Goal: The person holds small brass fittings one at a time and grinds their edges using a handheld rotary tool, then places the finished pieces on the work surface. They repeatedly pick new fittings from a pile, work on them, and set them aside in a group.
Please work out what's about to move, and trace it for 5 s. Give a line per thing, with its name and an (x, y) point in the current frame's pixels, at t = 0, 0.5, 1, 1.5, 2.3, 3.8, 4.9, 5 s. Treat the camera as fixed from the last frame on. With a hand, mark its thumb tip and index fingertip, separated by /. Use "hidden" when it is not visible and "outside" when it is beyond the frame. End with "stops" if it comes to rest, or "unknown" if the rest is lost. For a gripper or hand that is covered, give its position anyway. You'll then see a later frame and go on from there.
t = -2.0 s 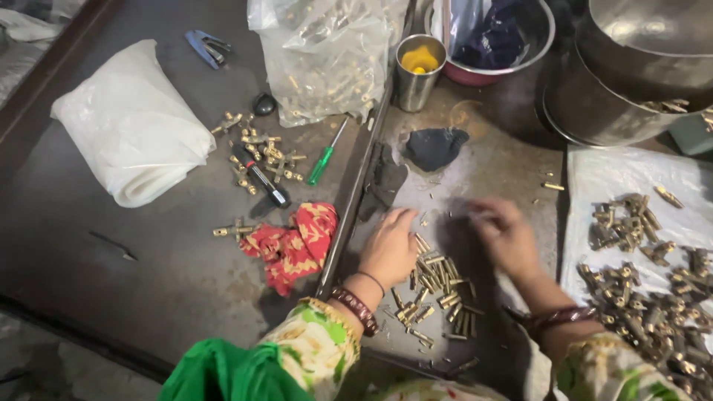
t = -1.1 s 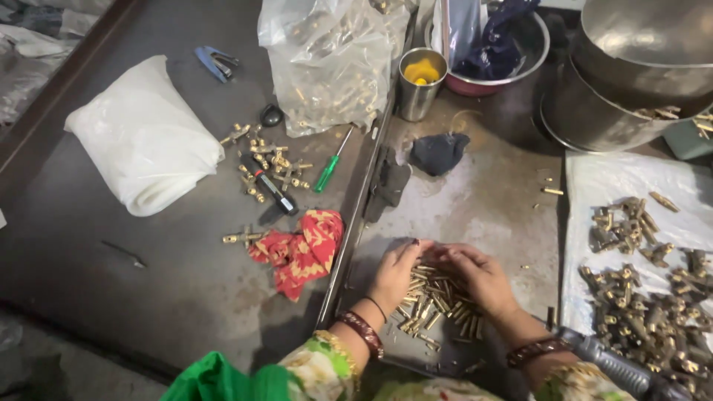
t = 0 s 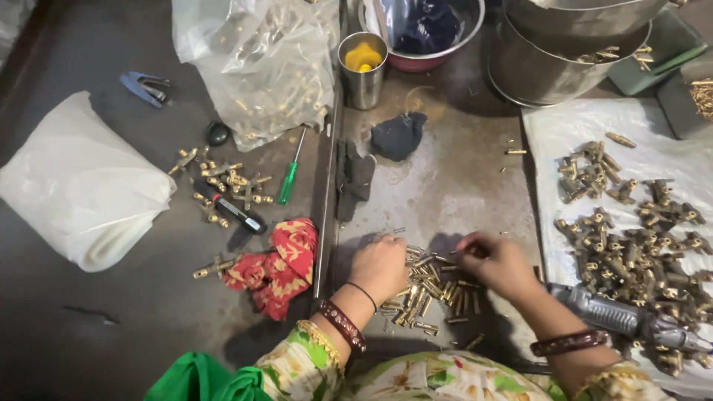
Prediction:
bunch of small brass pins: (432, 290) (432, 290) (432, 290) (432, 290) (432, 290) (432, 290) (396, 267) (381, 251)
left hand: (402, 267)/(399, 255) (414, 241)/(415, 232) (414, 244)/(413, 241) (423, 267)/(423, 262) (404, 228)/(409, 231) (387, 280)/(388, 279) (392, 239)/(414, 247) (373, 219)/(399, 222)
right hand: (466, 259)/(464, 250) (483, 256)/(477, 251) (470, 276)/(481, 271) (456, 265)/(457, 256) (478, 253)/(486, 244) (449, 277)/(452, 271) (466, 256)/(456, 241) (461, 289)/(450, 263)

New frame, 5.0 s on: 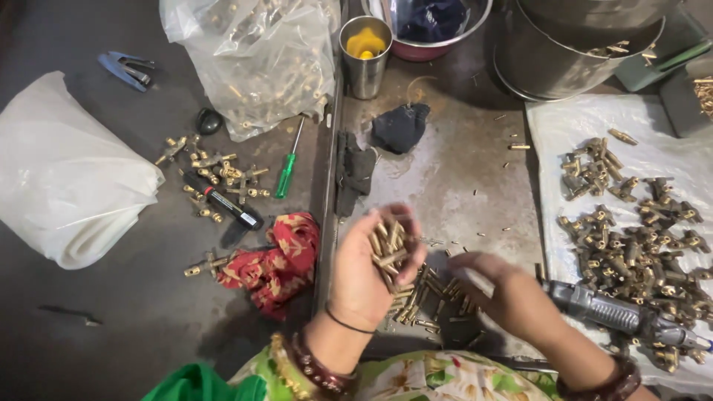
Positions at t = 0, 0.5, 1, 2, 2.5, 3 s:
bunch of small brass pins: (390, 250) (394, 263) (402, 274) (405, 283) (369, 266) (377, 257)
left hand: (376, 215)/(403, 217) (366, 226)/(410, 220) (368, 230)/(419, 230) (390, 239)/(425, 251) (358, 226)/(374, 240) (376, 226)/(386, 243)
right hand: (463, 284)/(452, 259) (467, 309)/(451, 285) (462, 312)/(450, 293) (440, 269)/(439, 248) (430, 283)/(424, 263) (461, 263)/(452, 255)

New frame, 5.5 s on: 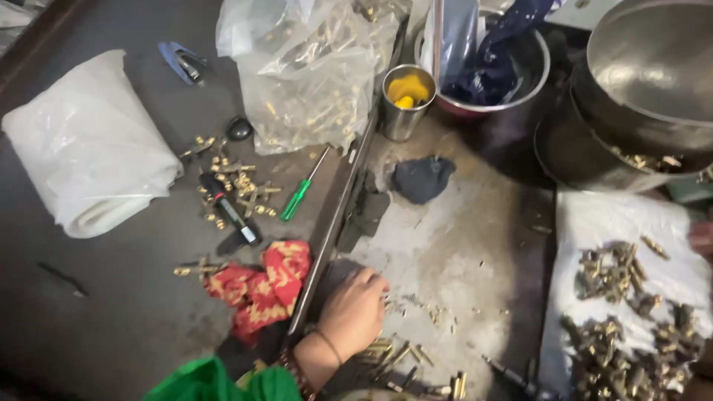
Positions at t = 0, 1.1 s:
left hand: (381, 301)/(384, 293) (394, 331)/(392, 319)
right hand: (692, 213)/(664, 209) (448, 368)/(451, 357)

